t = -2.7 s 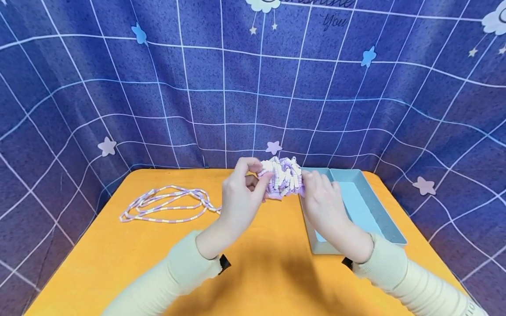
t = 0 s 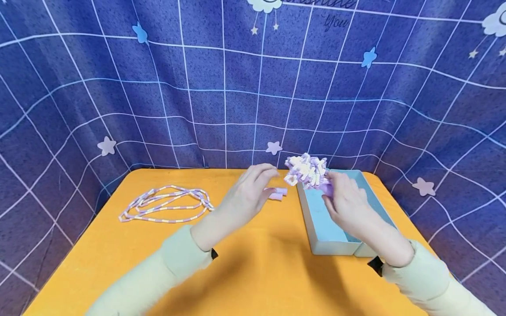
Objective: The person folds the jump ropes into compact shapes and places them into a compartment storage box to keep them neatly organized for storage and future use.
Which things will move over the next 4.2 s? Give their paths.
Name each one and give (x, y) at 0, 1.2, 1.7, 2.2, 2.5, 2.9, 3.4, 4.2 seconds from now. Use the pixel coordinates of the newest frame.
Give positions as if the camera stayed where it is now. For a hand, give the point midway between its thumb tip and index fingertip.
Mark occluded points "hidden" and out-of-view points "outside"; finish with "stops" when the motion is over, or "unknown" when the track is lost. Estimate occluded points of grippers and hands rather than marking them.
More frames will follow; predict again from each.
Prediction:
purple and white beaded jump rope: (309, 173) (360, 184) (357, 195) (356, 199) (352, 199) (365, 204) stops
purple and white beaded jump rope: (192, 201) (192, 201) (192, 201) (200, 199) (199, 199) (200, 200) (212, 201) (213, 204)
left hand: (271, 181) (266, 191) (262, 194) (264, 193) (260, 194) (266, 189) (278, 181) (273, 185)
right hand: (321, 185) (363, 197) (358, 207) (357, 208) (355, 196) (316, 184) (290, 189) (292, 182)

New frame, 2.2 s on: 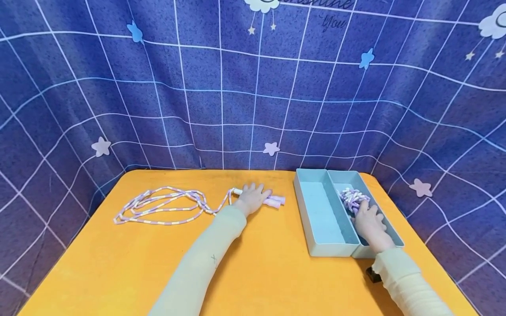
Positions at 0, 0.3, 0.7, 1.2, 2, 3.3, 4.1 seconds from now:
purple and white beaded jump rope: (353, 201) (350, 201) (365, 208) stops
purple and white beaded jump rope: (195, 203) (195, 203) (195, 204) (202, 207) (200, 215) (201, 214) (257, 204)
left hand: (261, 195) (258, 195) (263, 190) (275, 183) (271, 187) (262, 204) (241, 202)
right hand: (354, 209) (352, 197) (313, 185) (288, 190) (289, 184) (285, 189) (309, 170)

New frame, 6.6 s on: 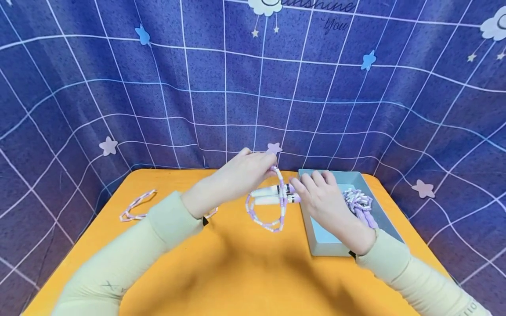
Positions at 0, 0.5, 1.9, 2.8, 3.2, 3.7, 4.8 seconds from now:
purple and white beaded jump rope: (269, 198) (267, 207) (279, 181) (288, 172) (279, 190) (271, 198) (264, 217)
left hand: (268, 174) (266, 157) (244, 187) (260, 218) (267, 206) (263, 168) (255, 162)
right hand: (292, 182) (277, 195) (306, 173) (309, 162) (295, 181) (287, 191) (283, 204)

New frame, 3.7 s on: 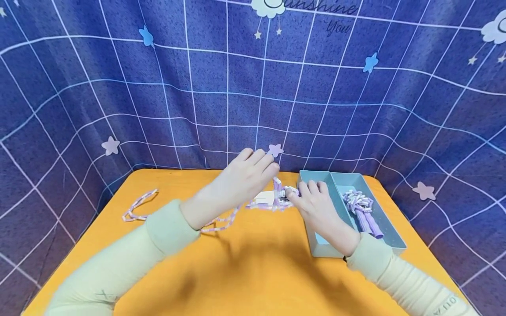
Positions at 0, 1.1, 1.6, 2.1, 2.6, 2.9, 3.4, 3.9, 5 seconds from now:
purple and white beaded jump rope: (273, 199) (266, 218) (270, 213) (275, 194) (285, 172) (289, 165) (291, 165) (288, 174) (269, 207)
left hand: (265, 169) (257, 163) (252, 170) (252, 189) (256, 202) (257, 212) (266, 224) (271, 215) (266, 158)
right hand: (289, 192) (285, 205) (290, 199) (305, 188) (310, 174) (312, 166) (311, 161) (304, 169) (286, 196)

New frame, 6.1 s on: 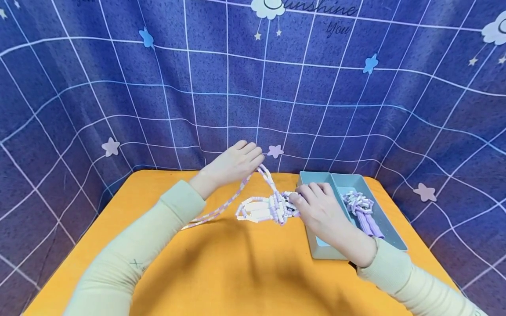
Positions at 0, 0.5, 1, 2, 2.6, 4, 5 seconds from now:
purple and white beaded jump rope: (272, 207) (274, 205) (279, 196) (292, 165) (293, 162) (268, 211) (270, 216)
left hand: (254, 160) (244, 164) (235, 177) (257, 219) (266, 233) (260, 170) (246, 157)
right hand: (290, 198) (294, 195) (301, 190) (312, 169) (313, 163) (281, 202) (286, 205)

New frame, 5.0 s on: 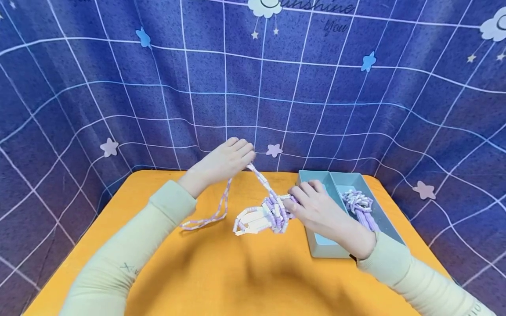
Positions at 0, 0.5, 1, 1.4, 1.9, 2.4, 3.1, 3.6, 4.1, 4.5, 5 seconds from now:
purple and white beaded jump rope: (268, 215) (276, 208) (282, 194) (287, 175) (291, 159) (296, 156) (288, 174) (284, 189) (266, 218) (270, 220) (281, 206)
left hand: (244, 157) (236, 162) (237, 179) (247, 196) (253, 213) (263, 224) (270, 205) (265, 178) (253, 163) (246, 158) (233, 156)
right hand: (283, 204) (294, 195) (303, 184) (307, 172) (308, 161) (316, 158) (303, 171) (293, 182) (280, 206) (283, 206) (294, 193)

